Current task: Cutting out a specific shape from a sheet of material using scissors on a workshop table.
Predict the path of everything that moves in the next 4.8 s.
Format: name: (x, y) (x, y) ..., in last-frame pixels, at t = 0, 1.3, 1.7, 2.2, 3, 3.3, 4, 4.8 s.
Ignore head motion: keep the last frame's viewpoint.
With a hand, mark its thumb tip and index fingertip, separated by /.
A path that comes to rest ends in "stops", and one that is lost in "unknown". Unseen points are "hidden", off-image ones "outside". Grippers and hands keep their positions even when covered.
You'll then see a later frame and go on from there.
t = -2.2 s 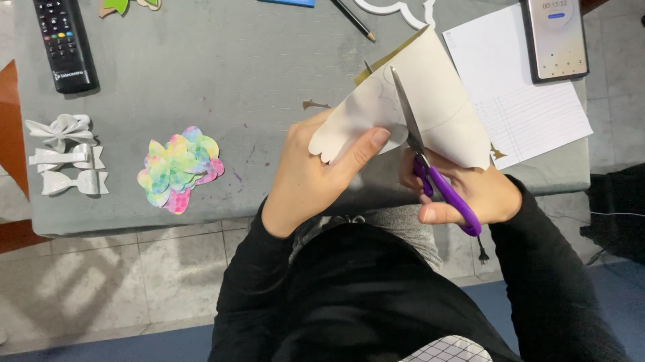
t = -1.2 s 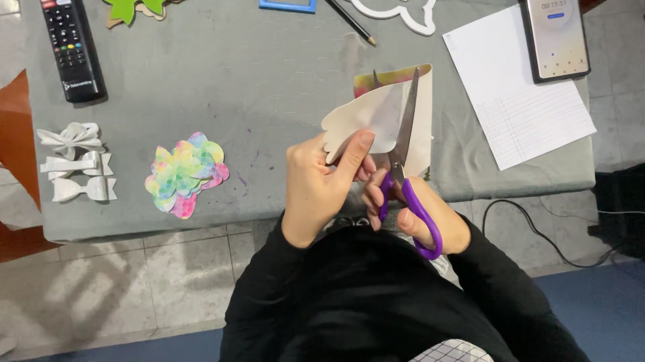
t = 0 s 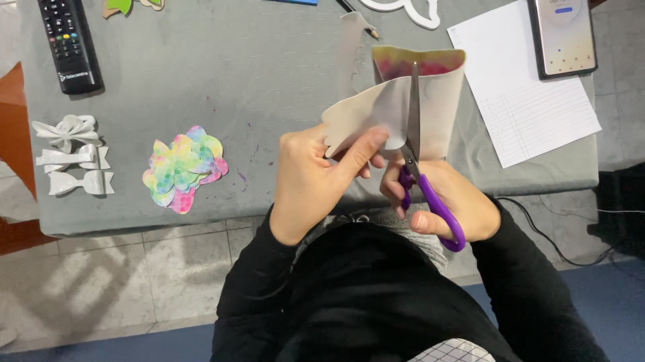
purple-handled scissors: (411, 163) (429, 162) (432, 159) (432, 158) (397, 157) stops
white-backed rainbow sheet: (413, 106) (405, 104) (407, 105) (404, 105) (393, 96) (400, 91) (401, 92) (393, 93)
left hand: (382, 128)/(373, 161) (389, 140)/(353, 183) (387, 142)/(353, 182) (387, 144)/(358, 183) (382, 139)/(377, 178) (376, 141)/(373, 182) (370, 136)/(376, 179) (375, 121)/(380, 139)
right hand: (407, 226)/(398, 206) (431, 222)/(450, 192) (440, 220)/(467, 186) (443, 219)/(465, 189) (404, 206)/(371, 200) (385, 209)/(355, 197) (379, 206)/(356, 185) (388, 209)/(372, 197)

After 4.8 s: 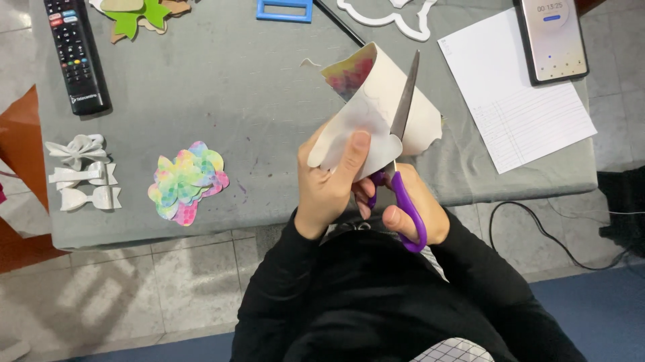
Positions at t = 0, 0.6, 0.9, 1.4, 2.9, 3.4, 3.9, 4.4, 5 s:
purple-handled scissors: (390, 166) (395, 168) (400, 169) (411, 167) (430, 154) (418, 146) (422, 148) (421, 149) (384, 166)
white-backed rainbow sheet: (383, 101) (383, 103) (392, 108) (395, 109) (384, 113) (377, 100) (381, 104) (387, 103) (387, 101)
left hand: (366, 128)/(374, 145) (359, 133)/(365, 161) (359, 136)/(357, 166) (371, 135)/(363, 160) (369, 153)/(354, 148) (346, 134)/(333, 175) (347, 138)/(322, 182) (352, 136)/(331, 153) (364, 150)/(362, 139)
right hand: (382, 214)/(369, 201) (393, 223)/(383, 207) (393, 228)/(398, 209) (408, 230)/(404, 207) (449, 221)/(472, 181) (435, 212)/(446, 174) (440, 214)/(454, 174) (435, 212)/(452, 177) (390, 216)/(357, 202)

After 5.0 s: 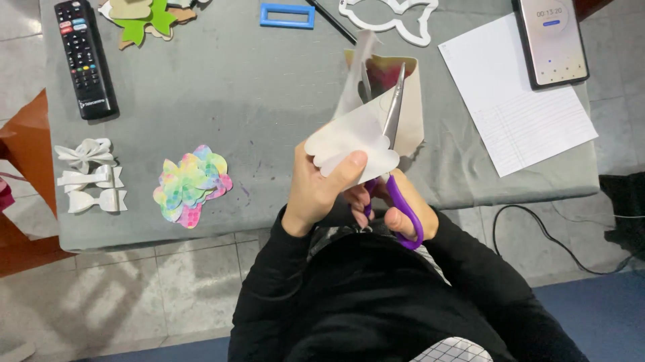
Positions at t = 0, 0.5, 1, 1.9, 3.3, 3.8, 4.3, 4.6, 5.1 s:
purple-handled scissors: (386, 169) (397, 162) (406, 175) (403, 180) (411, 174) (409, 176) (412, 169) (420, 169) (435, 166)
white-backed rainbow sheet: (388, 106) (411, 97) (403, 97) (395, 102) (400, 104) (400, 106) (412, 107) (414, 108) (409, 114)
left hand: (366, 154)/(364, 143) (363, 111)/(361, 121) (370, 156)/(372, 162) (355, 154)/(353, 166) (370, 144)/(376, 171) (362, 137)/(366, 167) (371, 140)/(372, 172) (373, 141)/(366, 173) (374, 144)/(361, 158)
right hand: (392, 218)/(359, 205) (404, 205)/(370, 195) (406, 207)/(364, 201) (400, 219)/(387, 220) (401, 228)/(408, 211) (412, 242)/(395, 215) (415, 236)/(400, 209) (416, 230)/(421, 204) (433, 228)/(450, 197)

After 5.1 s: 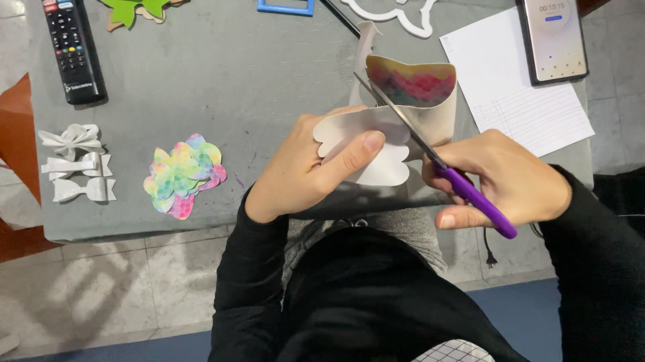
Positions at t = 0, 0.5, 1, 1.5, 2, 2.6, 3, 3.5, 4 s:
purple-handled scissors: (437, 162) (450, 158) (457, 158) (453, 158) (425, 159) (403, 169) (405, 179) stops
white-backed rainbow sheet: (416, 106) (411, 110) (407, 110) (400, 108) (405, 108) (392, 93) (391, 102) stops
left hand: (379, 137)/(364, 151) (378, 147)/(386, 155) (380, 151)/(355, 173) (378, 153)/(375, 160) (380, 144)/(372, 157) (372, 137)/(375, 146) (376, 159)/(379, 164) (376, 161)/(382, 168) (368, 157)/(372, 168)
right hand: (434, 224)/(451, 193) (458, 226)/(495, 186) (468, 225)/(508, 179) (466, 221)/(504, 179) (444, 220)/(442, 192) (409, 212)/(366, 201) (400, 224)/(359, 210) (399, 219)/(366, 210) (397, 219)/(374, 224)

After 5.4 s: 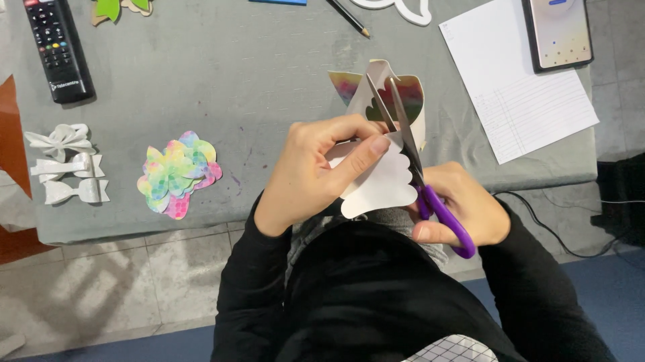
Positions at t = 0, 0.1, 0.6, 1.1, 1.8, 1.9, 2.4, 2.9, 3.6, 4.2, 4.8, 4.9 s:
purple-handled scissors: (418, 181) (421, 181) (427, 151) (399, 162) (411, 160) (412, 162) (422, 170) (405, 171) (413, 174) (419, 178) stops
white-backed rainbow sheet: (388, 103) (391, 104) (410, 72) (408, 91) (414, 95) (415, 97) (421, 108) (416, 109) (423, 110) (418, 104) (422, 100) (424, 97)
left hand: (384, 142)/(381, 159) (387, 143)/(382, 158) (376, 178)/(381, 137) (384, 127)/(372, 165) (389, 138)/(376, 139) (388, 138)/(374, 136) (382, 137)/(375, 148) (376, 128)/(370, 139) (388, 142)/(375, 149) (389, 145)/(381, 156) (392, 147)/(382, 157) (390, 145)/(382, 151)
right hand: (412, 234)/(424, 215) (418, 235)/(429, 215) (387, 210)/(388, 197) (366, 217)/(371, 198) (395, 223)/(396, 201) (396, 223)/(398, 202) (408, 231)/(423, 210) (379, 220)/(402, 204) (400, 230)/(410, 207) (400, 234)/(419, 210) (398, 227)/(424, 212) (397, 226)/(425, 212)

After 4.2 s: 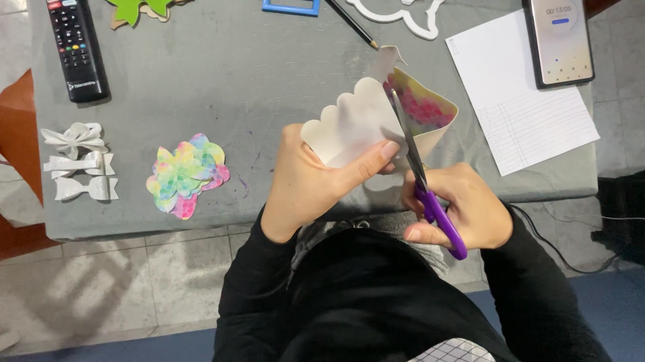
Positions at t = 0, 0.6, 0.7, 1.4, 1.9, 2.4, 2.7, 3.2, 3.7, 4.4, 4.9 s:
purple-handled scissors: (421, 183) (421, 183) (421, 181) (419, 181) (420, 181) (455, 161) (478, 155) (484, 165) (493, 164) (489, 160) (494, 163)
white-backed rainbow sheet: (421, 113) (425, 108) (427, 106) (411, 103) (411, 103) (411, 103) (411, 103) (411, 103) (411, 103) (411, 103) (407, 109)
scalloped rainbow cut-out: hidden hidden (357, 125) (366, 129) (368, 132) (345, 132) (204, 158) (182, 169) stops
left hand: (394, 149)/(386, 160) (397, 152)/(387, 161) (395, 149)/(387, 156) (397, 150)/(388, 159) (400, 154)/(375, 171) (352, 140)/(361, 157) (189, 180)/(181, 129) (209, 314)/(139, 221) outside/(279, 258) (318, 303)/(336, 293) (471, 111)/(431, 72)
right hand: (402, 237)/(420, 215) (400, 230)/(425, 217) (399, 230)/(426, 217) (409, 238)/(411, 210) (402, 236)/(414, 211) (412, 194)/(428, 196) (435, 171)/(446, 181) (439, 175)/(447, 190) (447, 172)/(456, 183) (444, 170)/(452, 181) (449, 170)/(456, 183)

